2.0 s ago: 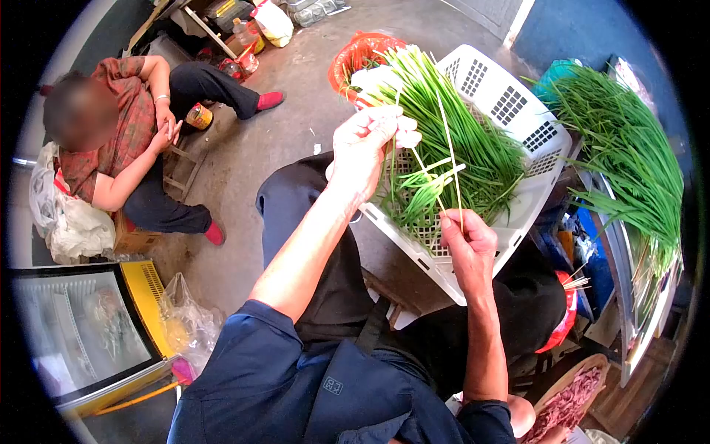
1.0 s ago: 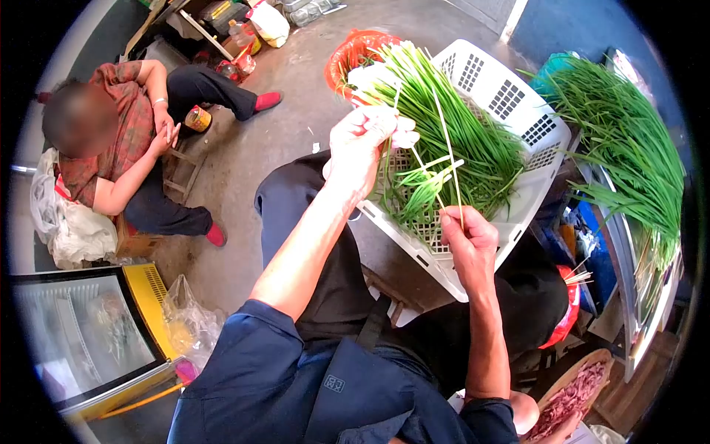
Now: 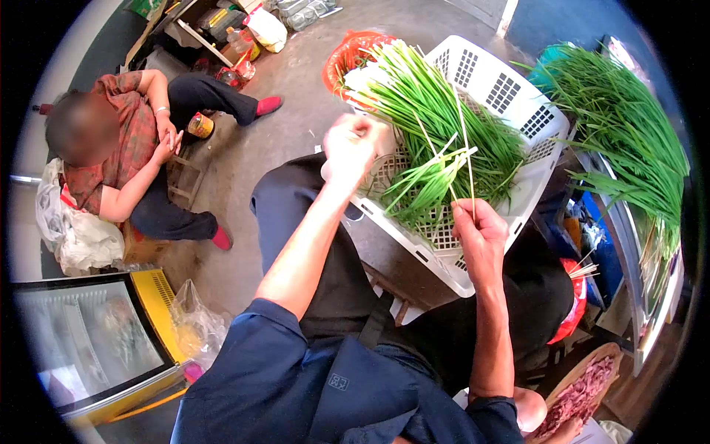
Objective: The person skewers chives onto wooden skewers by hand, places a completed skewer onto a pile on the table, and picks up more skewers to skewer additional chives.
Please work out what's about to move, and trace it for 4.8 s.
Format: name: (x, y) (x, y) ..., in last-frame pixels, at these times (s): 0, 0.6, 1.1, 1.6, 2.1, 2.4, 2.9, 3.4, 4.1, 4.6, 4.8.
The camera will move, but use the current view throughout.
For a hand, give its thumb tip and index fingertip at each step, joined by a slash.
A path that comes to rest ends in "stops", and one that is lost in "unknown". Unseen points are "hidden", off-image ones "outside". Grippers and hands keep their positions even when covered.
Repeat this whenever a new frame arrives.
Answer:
chive stalk: hidden (350, 108) (384, 131) (388, 127) (387, 128) (391, 127) (397, 129) (442, 152) hidden hidden hidden
chive stalk: hidden hidden hidden hidden hidden hidden hidden hidden (362, 95) (398, 126) (399, 127)
left hand: (381, 128)/(377, 131) (326, 98)/(328, 100) (381, 115)/(388, 104) (385, 119)/(391, 107) (386, 120)/(391, 108) (391, 122)/(394, 110) (392, 121)/(398, 107) (399, 129)/(398, 128) (351, 83)/(354, 83) (397, 115)/(400, 109) (398, 115)/(402, 106)
right hand: (458, 209)/(453, 210) (458, 210)/(455, 211) (450, 213)/(446, 215) (445, 215)/(442, 216) (445, 215)/(441, 215) (447, 216)/(442, 216) (450, 216)/(447, 218) (459, 208)/(454, 210) (459, 211)/(456, 212) (452, 213)/(449, 212) (451, 214)/(449, 212)

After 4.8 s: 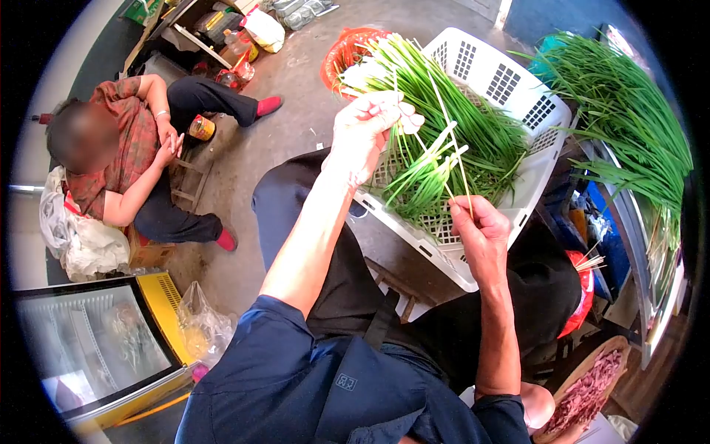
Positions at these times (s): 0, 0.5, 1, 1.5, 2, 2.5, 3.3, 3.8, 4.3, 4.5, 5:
chive stalk: (397, 120) (399, 121) (401, 121) (440, 152) hidden hidden hidden hidden hidden hidden hidden
chive stalk: hidden hidden hidden hidden (376, 101) (359, 98) (398, 126) (401, 127) (402, 129) (412, 138) hidden
left hand: (395, 108)/(399, 99) (396, 108)/(399, 101) (394, 108)/(398, 104) (436, 153)/(442, 145) (370, 99)/(363, 103) (343, 85)/(344, 86) (394, 112)/(398, 103) (399, 114)/(399, 104) (397, 117)/(406, 116) (410, 128)/(418, 127) (387, 100)/(385, 105)

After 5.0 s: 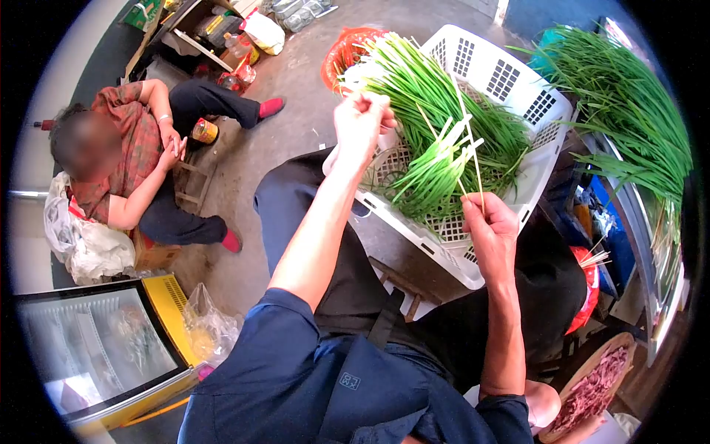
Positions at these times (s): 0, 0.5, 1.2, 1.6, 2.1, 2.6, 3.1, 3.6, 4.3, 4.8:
pair of wooden skewers with chives: (455, 159) (457, 161) (464, 161) (461, 163) (453, 167) (444, 170) (445, 170) (448, 170) (456, 164) (460, 164)
chive stalk: hidden (375, 90) (319, 86) (355, 121) (369, 130) (387, 129) (390, 130) (399, 131) (435, 142) hidden
left hand: (386, 98)/(384, 104) (356, 69)/(349, 77) (284, 47)/(285, 47) (350, 89)/(347, 68) (373, 101)/(373, 86) (393, 111)/(395, 95) (395, 112)/(398, 97) (402, 116)/(407, 101) (417, 130)/(415, 116) (389, 102)/(390, 110)

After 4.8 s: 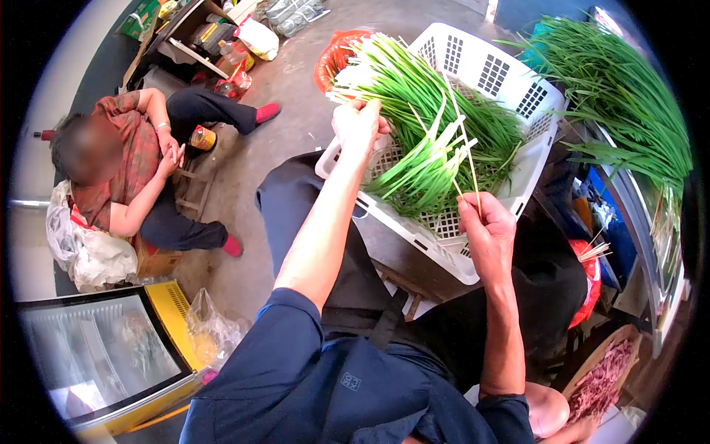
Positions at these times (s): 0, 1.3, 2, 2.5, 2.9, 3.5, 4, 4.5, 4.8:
chive stalk: (379, 113) (395, 119) (396, 120) (399, 118) (427, 136) hidden hidden hidden hidden
chive stalk: hidden hidden hidden hidden hidden (376, 110) (369, 99) (388, 122) (398, 121)
left hand: (378, 102)/(379, 109) (397, 109)/(402, 97) (397, 108)/(399, 97) (390, 107)/(398, 105) (418, 130)/(423, 127) (371, 98)/(369, 104) (358, 88)/(358, 90) (391, 103)/(391, 97) (399, 107)/(401, 101)

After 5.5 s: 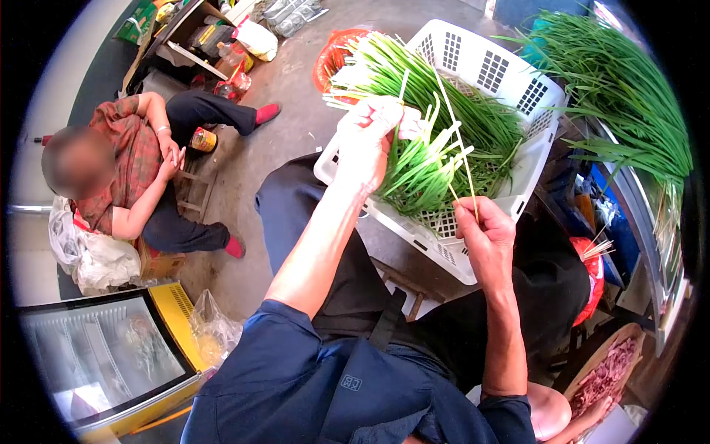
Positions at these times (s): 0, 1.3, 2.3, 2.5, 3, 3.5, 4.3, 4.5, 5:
chive stalk: hidden hidden (371, 111) (370, 113) (371, 121) (369, 124) (366, 126) (336, 105) (332, 124)
left hand: (397, 109)/(398, 105) (395, 111)/(398, 110) (355, 108)/(348, 114) (358, 108)/(351, 114) (347, 113)/(340, 122) (341, 125)/(333, 132) (335, 117)/(328, 123) (294, 99)/(293, 109) (311, 89)/(314, 85)

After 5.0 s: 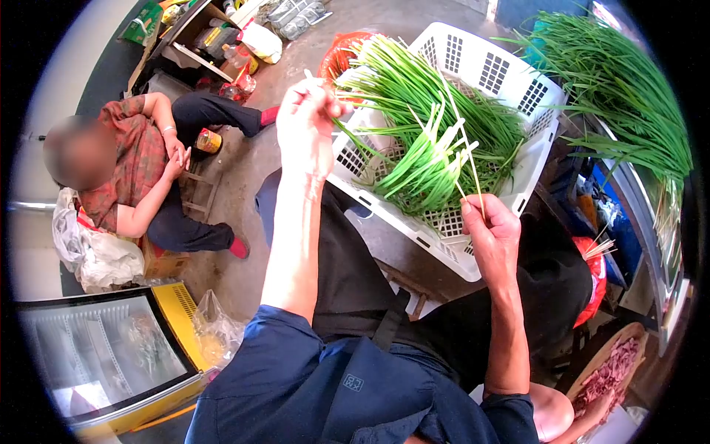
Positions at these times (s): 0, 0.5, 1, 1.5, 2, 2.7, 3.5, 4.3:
pair of wooden skewers with chives: (450, 160) (443, 162) (434, 165) (432, 166) (435, 168) (447, 160) (446, 159) (436, 167)
chive stalk: (337, 122) (364, 135) (385, 126) (383, 123) (389, 127) (420, 138) hidden hidden
chive stalk: hidden hidden hidden hidden hidden hidden (369, 133) (346, 126)
left hand: (317, 88)/(320, 84) (369, 110)/(371, 95) (384, 117)/(386, 99) (382, 115)/(384, 98) (386, 117)/(389, 102) (400, 134)/(402, 127) (353, 134)/(358, 137) (334, 110)/(337, 102)
right hand: (466, 205)/(464, 208) (459, 206)/(457, 207) (452, 209)/(450, 209) (449, 208)/(446, 209) (452, 209)/(448, 210) (460, 204)/(457, 208) (461, 202)/(459, 205) (454, 210)/(451, 212)

